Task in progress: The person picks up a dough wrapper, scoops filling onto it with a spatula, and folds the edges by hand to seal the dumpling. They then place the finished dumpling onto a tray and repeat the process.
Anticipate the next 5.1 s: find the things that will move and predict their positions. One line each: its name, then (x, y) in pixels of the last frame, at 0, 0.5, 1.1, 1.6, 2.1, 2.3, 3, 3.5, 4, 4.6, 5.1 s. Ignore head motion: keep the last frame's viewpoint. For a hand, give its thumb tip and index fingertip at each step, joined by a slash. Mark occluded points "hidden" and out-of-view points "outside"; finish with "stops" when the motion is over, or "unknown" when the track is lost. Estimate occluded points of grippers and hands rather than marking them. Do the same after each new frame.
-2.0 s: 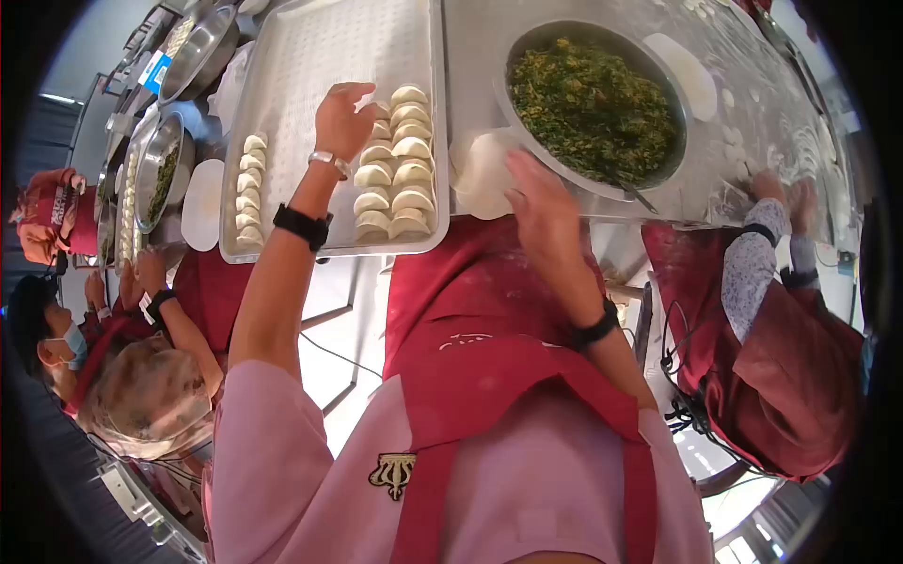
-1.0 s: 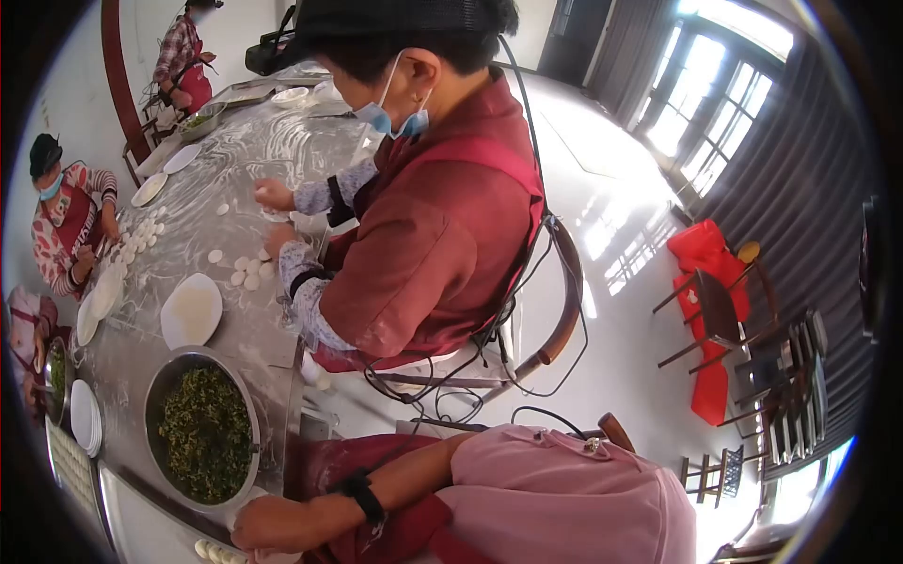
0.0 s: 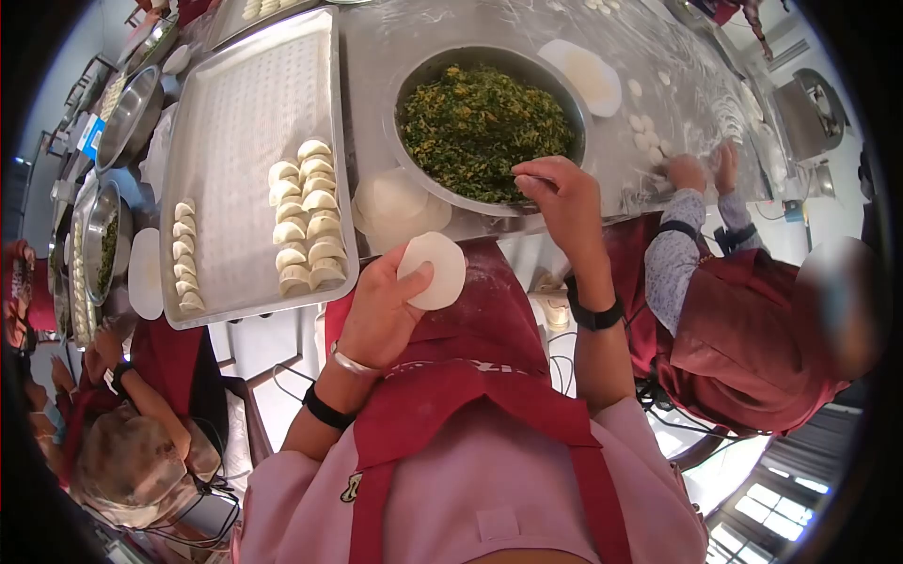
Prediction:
round dough wrapper / dumpling: (432, 271) (392, 215) (397, 198) (379, 178) (414, 139) (412, 138) (416, 168) (413, 179) (390, 195) (391, 187) (395, 174)
flat metal spatula: (538, 182) (544, 142) (494, 140) (485, 135) (476, 127) (441, 156) (482, 166) (478, 172) (518, 149) (497, 138) (491, 133)
left hand: (429, 263)/(445, 246) (386, 206)/(403, 188) (387, 187)/(403, 170) (367, 165)/(382, 149) (379, 112)/(414, 105) (380, 107)/(409, 101) (381, 138)/(414, 133) (374, 153)/(420, 145) (346, 176)/(386, 164) (352, 168)/(389, 158) (357, 153)/(395, 144)
right hand: (527, 179)/(525, 171) (533, 133)/(529, 134) (505, 128)/(502, 129) (514, 128)/(507, 128) (511, 135)/(503, 127) (462, 191)/(454, 173) (525, 157)/(514, 152) (523, 162)/(514, 155) (540, 136)/(533, 139) (517, 126)/(510, 127) (545, 135)/(533, 130)

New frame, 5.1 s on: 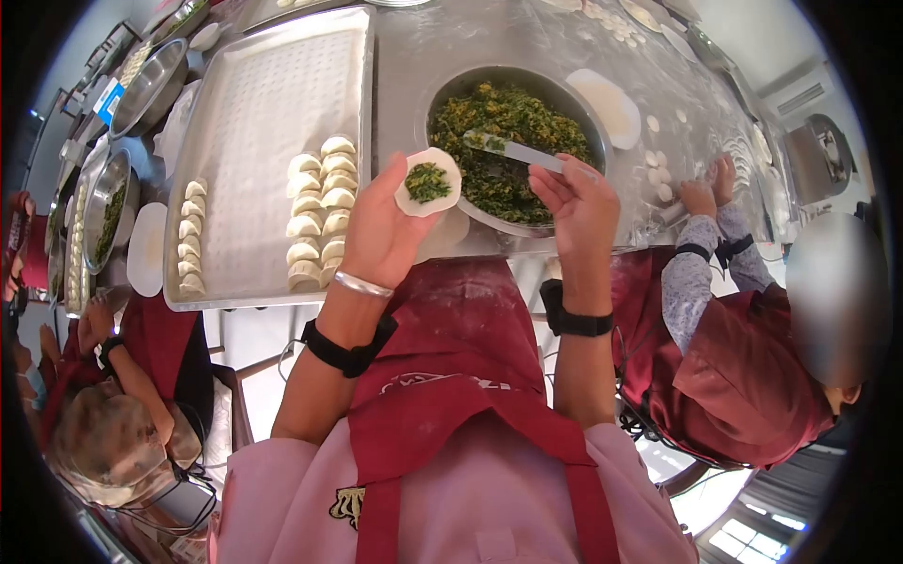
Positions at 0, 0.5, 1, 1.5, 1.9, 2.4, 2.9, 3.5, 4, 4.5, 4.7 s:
round dough wrapper / dumpling: (427, 182) (449, 172) (485, 204) (475, 201) (486, 207) (491, 229) (507, 233) (503, 217) (511, 204) (512, 217) (523, 223)
flat metal spatula: (522, 154) (479, 194) (537, 212) (519, 229) (519, 227) hidden hidden hidden hidden hidden hidden
left hand: (392, 155)/(430, 152) (423, 142)/(451, 141) (458, 165)/(497, 172) (446, 173)/(482, 168) (465, 181)/(493, 175) (475, 210)/(503, 192) (490, 220)/(521, 209) (504, 221)/(508, 193) (497, 216)/(497, 180) (505, 229)/(509, 191) (511, 235)/(515, 199)
right hand: (575, 162)/(563, 156) (507, 242)/(504, 222) (588, 212)/(572, 203) (546, 241)/(540, 226) (522, 256)/(537, 217) (515, 266)/(523, 241) (519, 238)/(523, 226) (522, 217)/(536, 190) (527, 222)/(535, 199) (534, 228)/(546, 202) (529, 232)/(539, 201)

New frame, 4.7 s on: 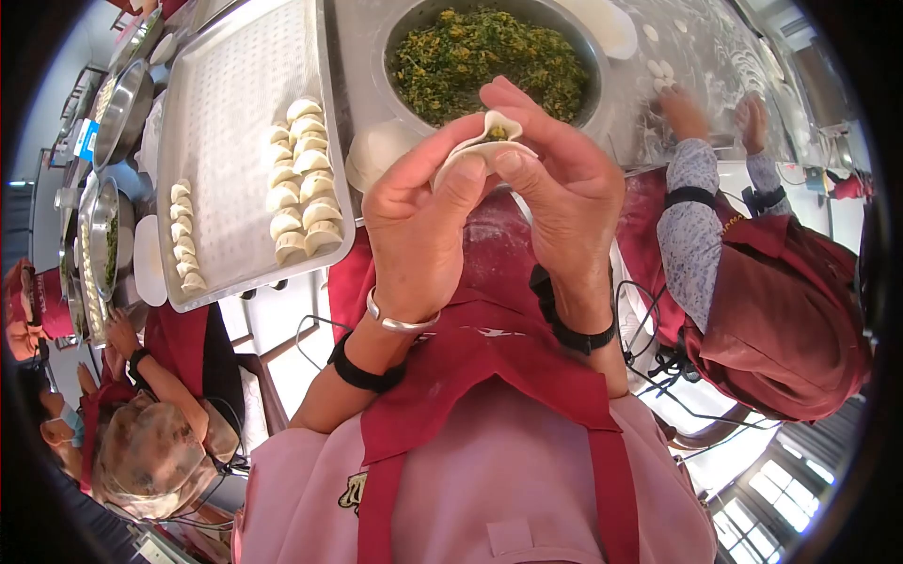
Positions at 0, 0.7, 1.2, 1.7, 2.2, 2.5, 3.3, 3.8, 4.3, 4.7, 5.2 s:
round dough wrapper / dumpling: (487, 142) (542, 185) (542, 184) (505, 157) (453, 186) (444, 188) (432, 205) (432, 205) (439, 235) (426, 201) (425, 199)
left hand: (471, 160)/(476, 116) (537, 192)/(536, 141) (544, 199)/(545, 146) (515, 173)/(500, 112) (458, 206)/(455, 141) (442, 203)/(425, 130) (430, 202)/(430, 148) (425, 215)/(417, 145) (437, 232)/(440, 154) (434, 216)/(435, 161) (435, 213)/(426, 160)
right hand: (497, 153)/(503, 112) (554, 189)/(563, 156) (556, 190)/(565, 165) (526, 165)/(529, 141) (471, 188)/(469, 161) (447, 194)/(440, 163) (419, 202)/(415, 174) (420, 200)/(418, 176) (417, 236)/(413, 203) (403, 211)/(402, 172) (402, 209)/(397, 158)

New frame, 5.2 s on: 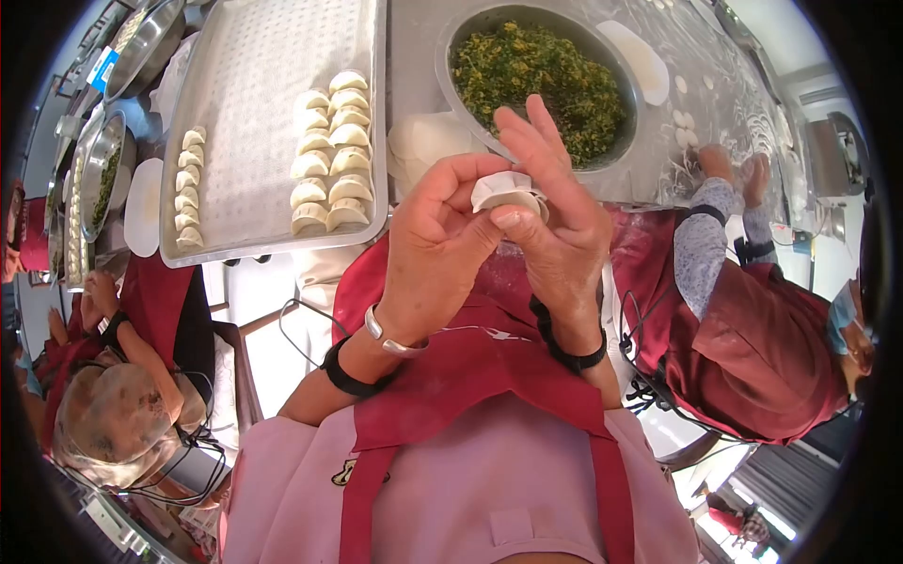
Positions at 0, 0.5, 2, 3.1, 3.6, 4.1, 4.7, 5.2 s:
round dough wrapper / dumpling: (506, 195) (499, 192) (505, 198) (489, 204) (485, 221) (485, 247) (490, 248) (491, 218)
left hand: (510, 210)/(504, 160) (501, 202)/(508, 154) (467, 175)/(516, 145) (459, 171)/(522, 172) (433, 178)/(498, 180) (437, 181)/(505, 210) (436, 190)/(505, 211) (432, 179)/(501, 190)
right hand: (493, 199)/(495, 151) (502, 190)/(500, 141) (516, 193)/(526, 163) (500, 212)/(501, 199) (483, 208)/(490, 195) (475, 221)/(479, 214) (472, 233)/(472, 210) (479, 224)/(477, 189)

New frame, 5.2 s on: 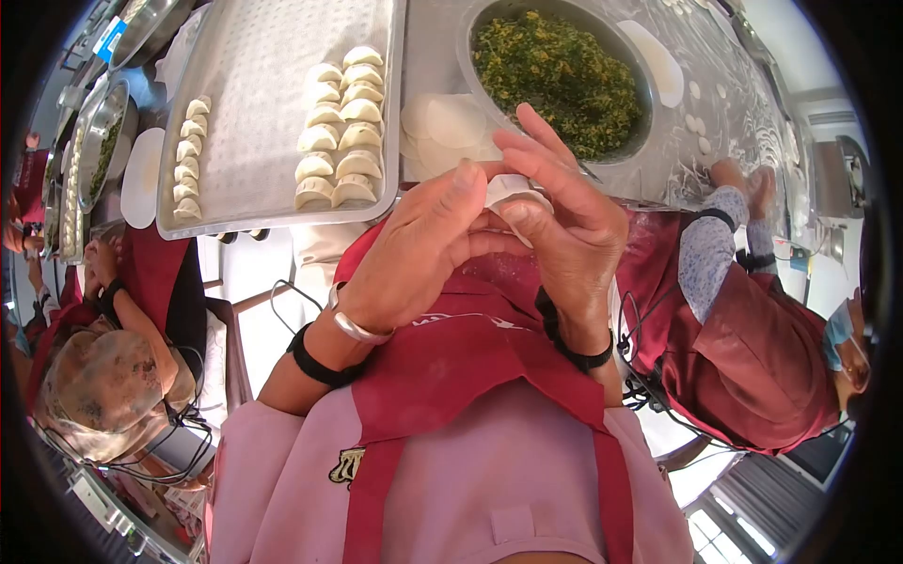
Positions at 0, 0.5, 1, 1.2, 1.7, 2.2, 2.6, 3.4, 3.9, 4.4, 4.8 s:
round dough wrapper / dumpling: (515, 199) (505, 201) (509, 206) (519, 196) (520, 191) (530, 197) (531, 197) (572, 224) (568, 209) (622, 165) (622, 189)
left hand: (459, 153)/(524, 172) (485, 172)/(533, 155) (489, 160)/(541, 160) (494, 153)/(543, 163) (488, 151)/(537, 150) (504, 161)/(557, 162) (483, 150)/(549, 153) (522, 182)/(597, 170) (533, 151)/(589, 161) (600, 122)/(632, 143) (615, 136)/(637, 171)
right hand: (501, 204)/(502, 168) (505, 194)/(504, 167) (510, 196)/(505, 154) (515, 183)/(515, 139) (522, 194)/(537, 146) (536, 201)/(539, 180) (529, 199)/(544, 162) (585, 210)/(595, 188) (560, 199)/(564, 179) (624, 169)/(628, 153) (611, 186)/(613, 157)

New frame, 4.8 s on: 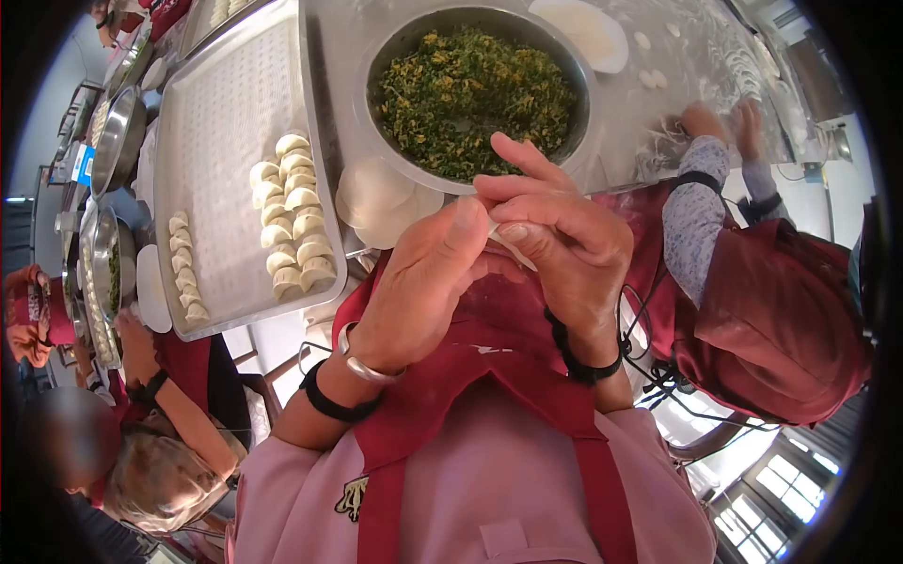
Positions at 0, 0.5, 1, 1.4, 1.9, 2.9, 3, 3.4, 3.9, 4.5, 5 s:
round dough wrapper / dumpling: (508, 240) (504, 230) (510, 234) (518, 225) (270, 191) (278, 116) (281, 117) (294, 122) stops
left hand: (463, 196)/(530, 205) (466, 217)/(522, 190) (447, 196)/(524, 182) (482, 210)/(526, 183) (272, 194)/(278, 155) (274, 116)/(278, 103) (277, 116)/(281, 103) (286, 121)/(292, 109) (283, 124)/(289, 106) (380, 185)/(358, 152) (381, 173)/(373, 156)
right hand: (499, 236)/(493, 203) (488, 249)/(494, 177) (497, 252)/(507, 184) (520, 222)/(531, 166) (607, 167)/(613, 148) (571, 144)/(586, 125) (572, 145)/(586, 125) (570, 146)/(585, 127) (574, 146)/(584, 130) (587, 142)/(591, 131) (588, 150)/(589, 134)

